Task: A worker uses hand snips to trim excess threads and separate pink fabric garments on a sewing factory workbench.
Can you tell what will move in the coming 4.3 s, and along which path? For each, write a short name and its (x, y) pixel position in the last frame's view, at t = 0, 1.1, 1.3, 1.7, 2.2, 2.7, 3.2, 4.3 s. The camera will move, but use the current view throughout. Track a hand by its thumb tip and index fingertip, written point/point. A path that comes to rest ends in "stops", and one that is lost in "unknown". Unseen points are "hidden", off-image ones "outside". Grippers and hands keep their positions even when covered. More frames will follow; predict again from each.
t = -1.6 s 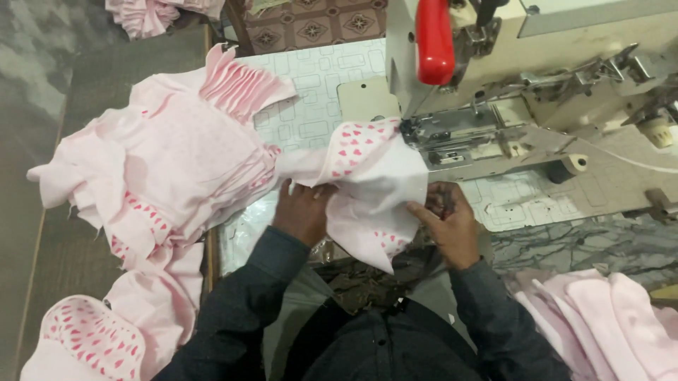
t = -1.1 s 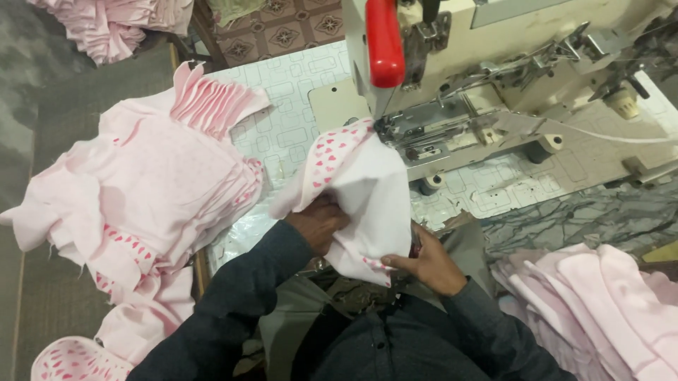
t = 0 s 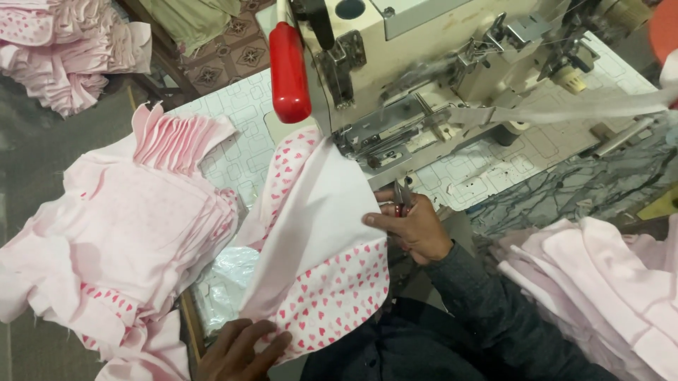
red-handled metal thread snips: (400, 200) (404, 192) (402, 190) (366, 216) (407, 184) (406, 175) (413, 238) (395, 196)
pink garment with heart-print panels: (318, 243) (294, 207) (290, 202) (292, 198) (313, 197) (303, 188) (298, 194) (319, 225)
left hand: (258, 337)/(286, 333) (261, 276)/(278, 272) (253, 262)/(272, 260) (238, 267)/(276, 259) (360, 260)/(379, 247) (378, 260)/(370, 257) (281, 262)/(279, 260) (305, 221)/(269, 197)
right hand: (368, 218)/(372, 200) (371, 202)/(371, 200) (367, 199)/(368, 190) (342, 207)/(343, 207) (367, 186)/(394, 189) (361, 175)/(396, 176) (383, 237)/(378, 233) (360, 195)/(365, 194)

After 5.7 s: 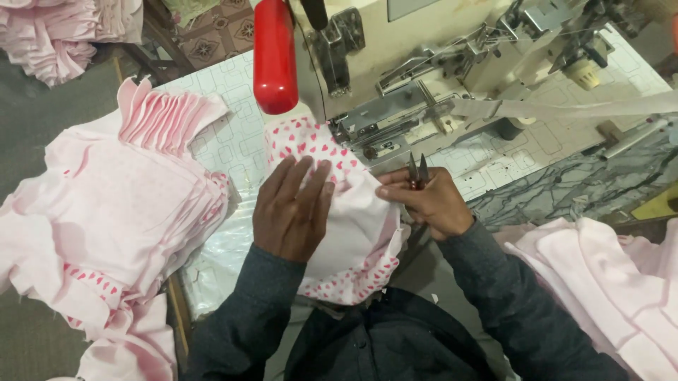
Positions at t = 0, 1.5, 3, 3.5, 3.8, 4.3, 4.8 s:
red-handled metal thread snips: (418, 178) (433, 213) (370, 217) (402, 188) (399, 182) (373, 198) (316, 270)
pink garment with heart-print panels: (341, 212) (337, 223) (295, 170) (307, 167) (303, 166) (289, 151) (243, 123)
pink garment with heart-print panels: (111, 206) (111, 206) (111, 206) (111, 206) (111, 206) (111, 206) (57, 216)
left hand: (330, 185)/(328, 164) (330, 259)/(334, 229) (348, 188)/(353, 162) (335, 200)/(330, 160) (338, 191)/(325, 158) (291, 151)/(280, 123) (178, 201)/(193, 178)
right hand: (378, 192)/(381, 180) (396, 224)/(392, 222) (337, 219)/(355, 239) (364, 193)/(369, 200) (360, 185)/(364, 187) (337, 199)/(338, 197) (298, 275)/(290, 284)

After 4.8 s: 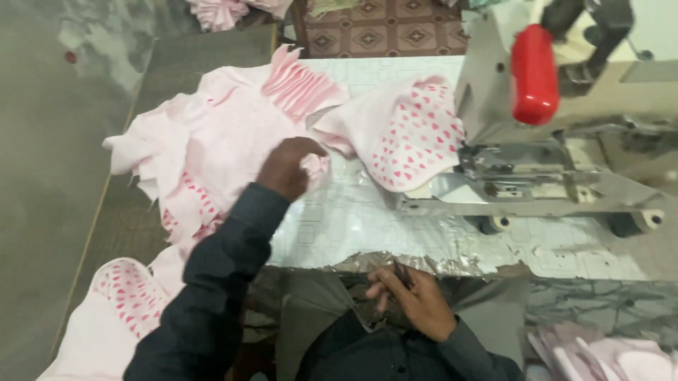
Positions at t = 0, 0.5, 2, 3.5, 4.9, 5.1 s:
red-handled metal thread snips: (400, 276) (392, 235) (530, 248) (451, 248) (502, 277) (496, 270)
pink garment with heart-print panels: (397, 132) (397, 132) (397, 132) (397, 132) (350, 168) (352, 166)
pink garment with heart-print panels: (217, 138) (217, 131) (451, 209) (423, 203) (418, 213) (418, 213)
left hand: (296, 165)/(318, 151) (289, 144)/(290, 140) (469, 189)/(466, 174) (449, 228)/(485, 185) (370, 247)/(353, 197) (380, 230)/(377, 201)
right hand: (384, 274)/(369, 278) (355, 239)/(360, 212) (499, 233)/(489, 243) (434, 227)/(430, 234) (488, 282)/(495, 259) (480, 281)/(481, 249)

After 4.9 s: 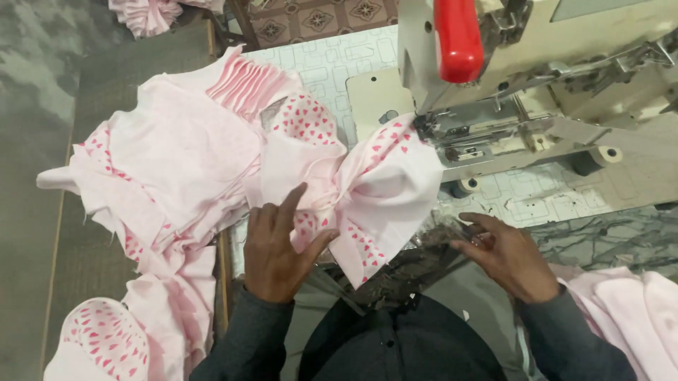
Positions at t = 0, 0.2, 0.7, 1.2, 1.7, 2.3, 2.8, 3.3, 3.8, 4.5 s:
red-handled metal thread snips: (471, 237) (461, 233) (377, 207) (351, 211) (338, 209) (359, 208) (318, 219) (282, 167) (222, 169) (242, 196)
pink garment with heart-print panels: (300, 159) (301, 158) (281, 183) (258, 179) (263, 185) (267, 183) (258, 183) (184, 264) (158, 273) (180, 264)
left hand: (336, 235)/(308, 188) (344, 215)/(335, 187) (343, 230)/(349, 231) (328, 232)/(343, 239) (318, 234)/(315, 224) (296, 223)/(289, 208) (302, 227)/(299, 214) (142, 345)/(148, 333) (73, 256)/(54, 271) (142, 269)/(138, 264)
right hand: (459, 245)/(463, 220) (448, 246)/(444, 214) (385, 205)/(376, 201) (381, 201)/(351, 201) (348, 207)/(339, 204) (344, 222)/(341, 196) (317, 229)/(319, 216) (304, 173)/(270, 142) (239, 178)/(206, 159) (246, 215)/(242, 202)

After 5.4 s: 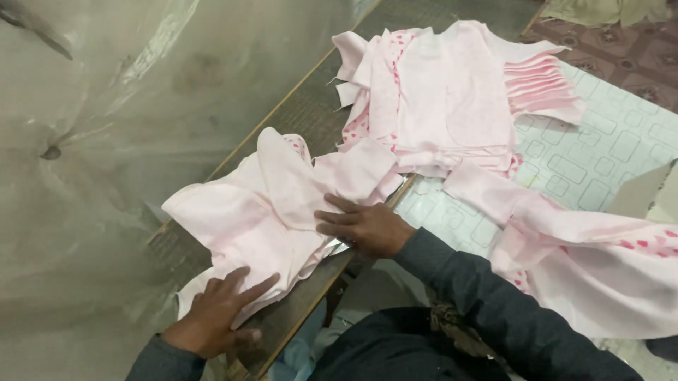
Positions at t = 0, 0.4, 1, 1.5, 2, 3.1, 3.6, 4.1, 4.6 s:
red-handled metal thread snips: (338, 247) (329, 250) (494, 322) (618, 344) outside outside outside (651, 341) outside
pink garment with heart-print panels: (275, 212) (278, 206) (486, 200) stops
pink garment with heart-print panels: (583, 265) (583, 265) (583, 265) (576, 262) (547, 279) (578, 272) (589, 251) (602, 236) (616, 271)
left hand: (255, 319)/(274, 275) (283, 225)/(295, 188) (495, 278)/(516, 282) (547, 244)/(534, 240) (475, 327)/(477, 329) (497, 271)/(528, 290) (533, 257)/(576, 272) (526, 223)/(576, 261) outside
right hand: (343, 233)/(319, 226) (337, 240)/(317, 225) (516, 345)/(503, 328) (571, 317)/(579, 313) outside (670, 342)/outside outside (669, 310)/(658, 307) outside

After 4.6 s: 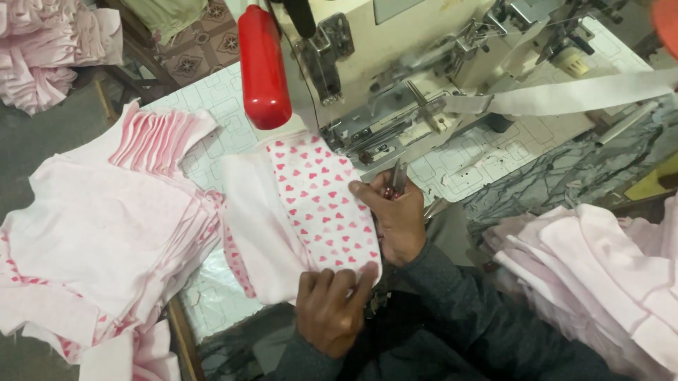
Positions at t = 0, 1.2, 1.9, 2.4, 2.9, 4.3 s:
red-handled metal thread snips: (395, 183) (388, 278) (423, 233) (364, 246) (393, 195) (416, 178)
pink garment with heart-print panels: (307, 212) (296, 232) (295, 246) (307, 234) (312, 228) (350, 223)
left hand: (368, 283)/(372, 266) (268, 337)/(278, 328) (376, 361)/(369, 324) (304, 221)/(259, 172) (308, 221)/(254, 153) (346, 200)/(336, 176)
right hand: (355, 187)/(372, 192) (367, 285)/(354, 268) (395, 235)/(382, 234) (325, 254)/(337, 242) (356, 199)/(361, 197) (380, 190)/(382, 190)

